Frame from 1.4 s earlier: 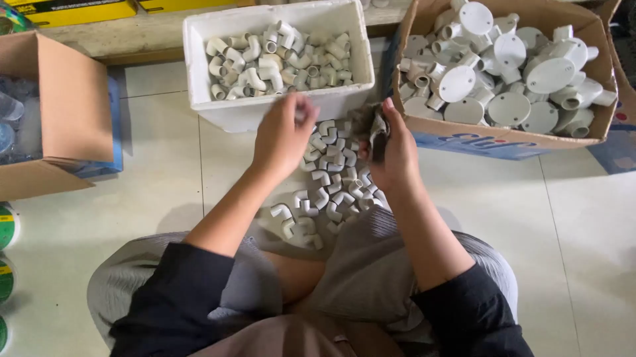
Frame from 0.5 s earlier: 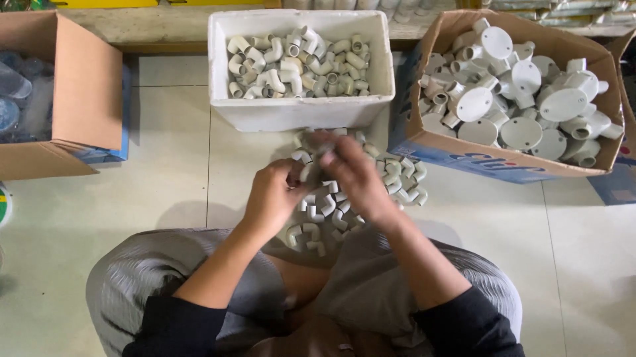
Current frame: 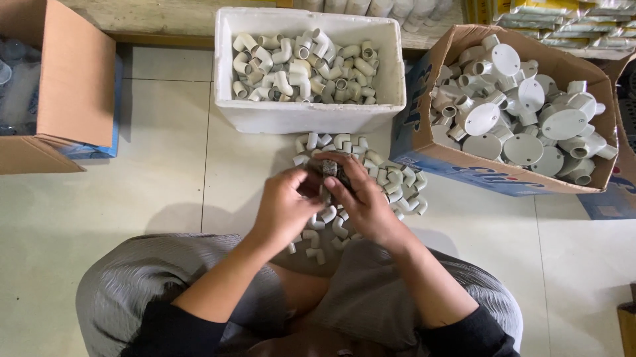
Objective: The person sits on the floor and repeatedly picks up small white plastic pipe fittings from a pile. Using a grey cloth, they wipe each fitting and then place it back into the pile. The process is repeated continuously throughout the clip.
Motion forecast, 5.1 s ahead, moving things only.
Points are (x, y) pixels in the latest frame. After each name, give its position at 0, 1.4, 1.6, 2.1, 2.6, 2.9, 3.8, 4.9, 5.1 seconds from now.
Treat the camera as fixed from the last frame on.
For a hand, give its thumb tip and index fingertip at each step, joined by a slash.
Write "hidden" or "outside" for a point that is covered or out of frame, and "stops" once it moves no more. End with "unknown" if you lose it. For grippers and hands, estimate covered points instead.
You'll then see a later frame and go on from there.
grey cloth: (333, 174) (339, 179) (337, 184) (363, 171) (336, 164) (357, 174) (342, 179) (370, 173) (363, 180)
white plastic elbow fitting: (324, 191) (319, 189) (325, 188) (342, 184) (336, 176) (344, 188) (332, 195) (353, 187) (362, 187)
left hand: (334, 200)/(331, 193) (320, 170)/(329, 201) (319, 168)/(327, 204) (349, 192)/(335, 180) (335, 186)/(332, 161) (344, 198)/(340, 181) (324, 180)/(333, 205) (355, 202)/(344, 194) (349, 196)/(337, 186)
right hand: (324, 179)/(318, 153) (327, 193)/(327, 160) (321, 204)/(324, 167) (357, 159)/(353, 163) (348, 172)/(337, 146) (341, 171)/(344, 160) (332, 183)/(338, 162) (361, 163)/(359, 170) (354, 159)/(350, 166)

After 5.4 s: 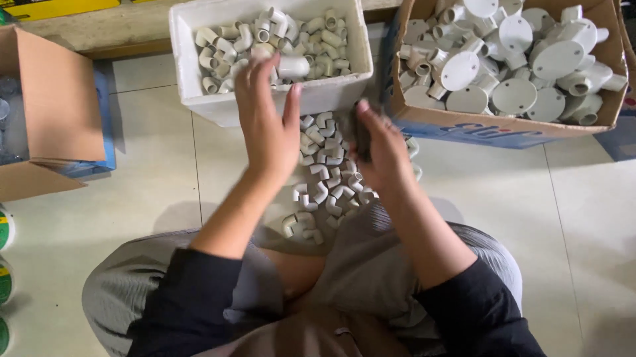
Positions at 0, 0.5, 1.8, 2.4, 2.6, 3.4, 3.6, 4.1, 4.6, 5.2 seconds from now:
grey cloth: (362, 131) (376, 113) (296, 149) (299, 160) (300, 159) (323, 150) (319, 145) (304, 158) (314, 154) (315, 144)
cream plastic elbow fitting: hidden hidden hidden (280, 162) (286, 165) (308, 177) (294, 163) (290, 162) (286, 162) (281, 157)
left hand: (294, 81)/(277, 57) (297, 166)/(299, 160) (288, 171)/(299, 174) (279, 157)/(286, 171) (278, 156)/(286, 170) (309, 186)/(305, 168) (299, 171)/(287, 163) (280, 159)/(295, 175) (279, 158)/(280, 152) (285, 161)/(290, 162)
right hand: (361, 106)/(359, 115) (387, 85)/(382, 90) (288, 153)/(291, 126) (300, 172)/(285, 143) (304, 173)/(291, 145) (322, 150)/(314, 141) (319, 145)/(308, 140) (303, 170)/(299, 139) (312, 163)/(310, 135) (303, 151)/(304, 129)

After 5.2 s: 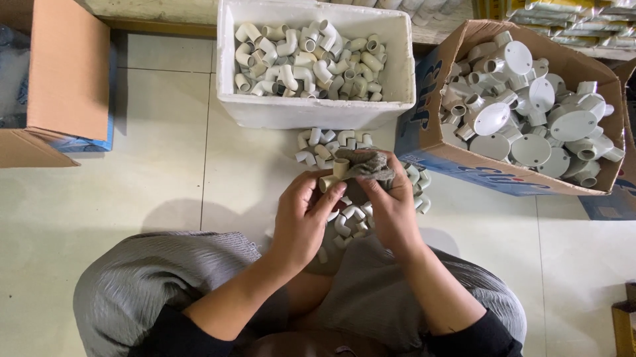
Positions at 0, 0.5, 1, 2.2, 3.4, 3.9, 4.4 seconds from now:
grey cloth: (367, 167) (357, 184) (362, 182) (364, 180) (428, 136) (530, 134) (472, 130)
cream plastic elbow fitting: (334, 176) (341, 202) (339, 192) (330, 178) hidden hidden hidden
left hand: (342, 182)/(340, 181) (348, 206)/(345, 190) (345, 200)/(342, 183) (330, 184)/(332, 164) (401, 170)/(402, 172) (412, 208)/(437, 196) (369, 196)/(362, 180)
right hand: (354, 172)/(358, 149) (351, 181)/(355, 164) (352, 185)/(352, 153) (351, 168)/(349, 173) (421, 139)/(428, 109) (556, 130)/(531, 118) (491, 125)/(478, 122)

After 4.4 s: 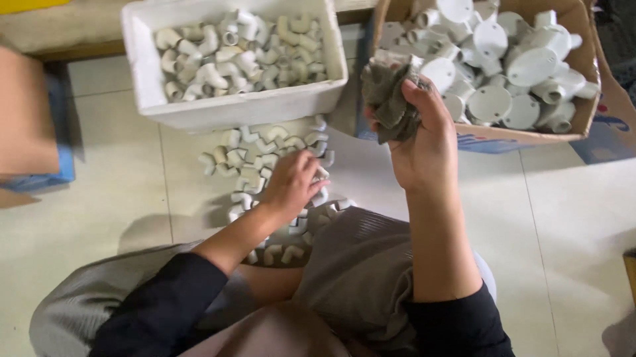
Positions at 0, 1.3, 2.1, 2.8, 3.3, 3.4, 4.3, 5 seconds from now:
grey cloth: (393, 97) (242, 151) (246, 159) (261, 158) (274, 149) (274, 151) (262, 146) (251, 162)
white plastic elbow fitting: (320, 175) (228, 155) (229, 157) (226, 156) (237, 165) (226, 160) (242, 168) (234, 170)
left hand: (328, 181)/(318, 166) (236, 156)/(230, 149) (232, 169)/(219, 148) (229, 159)/(234, 153) (243, 175)/(237, 155) (221, 160)/(221, 151) (240, 172)/(253, 177) (225, 159)/(236, 198)
right hand: (408, 87)/(398, 87) (236, 162)/(229, 145) (248, 140)/(234, 136) (255, 167)/(259, 137) (268, 159)/(265, 129) (268, 151)/(267, 125) (249, 145)/(256, 125) (234, 185)/(232, 154)

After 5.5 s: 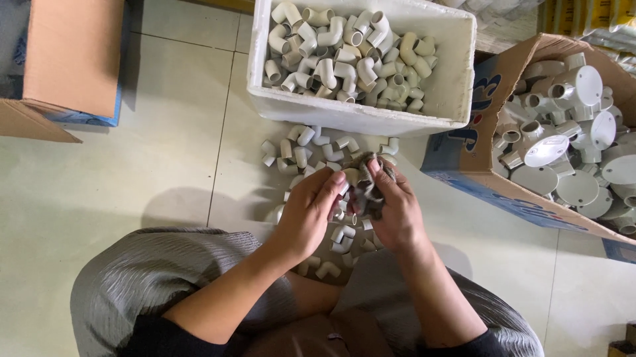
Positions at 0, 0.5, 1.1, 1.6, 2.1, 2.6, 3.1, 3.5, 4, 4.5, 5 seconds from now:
grey cloth: (369, 185) (363, 178) (440, 144) (432, 149) (373, 159) (363, 169) (371, 162) (363, 169) (361, 177) (362, 173) (392, 166)
white plastic elbow fitting: hidden hidden hidden hidden (348, 165) (335, 174) (358, 179) (347, 172) (350, 172) stops
left hand: (342, 171)/(341, 201) (337, 169)/(337, 209) (350, 218)/(334, 218) (313, 246)/(312, 240) (344, 159)/(345, 155) (345, 177)/(339, 161) (350, 184)/(350, 170) (346, 176)/(343, 161) (342, 167)/(346, 186) (341, 156)/(343, 173) (346, 161)/(356, 161)
right hand: (374, 163)/(363, 172) (350, 176)/(349, 168) (447, 133)/(446, 121) (435, 137)/(432, 126) (358, 153)/(370, 130) (372, 161)/(362, 137) (365, 161)/(364, 141) (347, 188)/(354, 149) (329, 199)/(345, 157) (332, 184)/(354, 156) (378, 158)/(378, 154)

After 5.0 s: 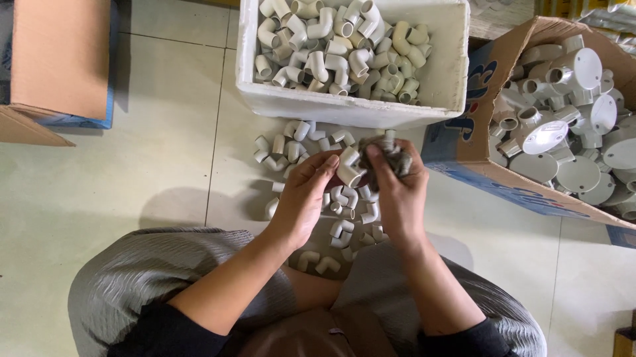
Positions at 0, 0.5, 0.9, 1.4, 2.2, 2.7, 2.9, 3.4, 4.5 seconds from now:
grey cloth: (386, 160) (377, 162) (343, 159) (350, 174) (443, 151) (479, 146) (471, 147) (457, 148) (443, 141)
white plastic elbow fitting: (349, 167) (348, 174) hidden hidden (400, 89) hidden hidden hidden hidden
left hand: (339, 156)/(350, 156) (357, 177)/(352, 171) (327, 157)/(341, 172) (324, 148)/(331, 193) (378, 109)/(390, 71) (346, 243)/(375, 258) (355, 225)/(390, 236) (314, 267)/(324, 265) (368, 274)/(383, 266)
right hand: (372, 152)/(372, 148) (353, 152)/(355, 151) (342, 173)/(334, 138) (325, 181)/(344, 161) (472, 130)/(437, 124) (497, 131)/(483, 129) (485, 133)/(476, 129) (470, 133)/(461, 134) (454, 129)/(450, 122)

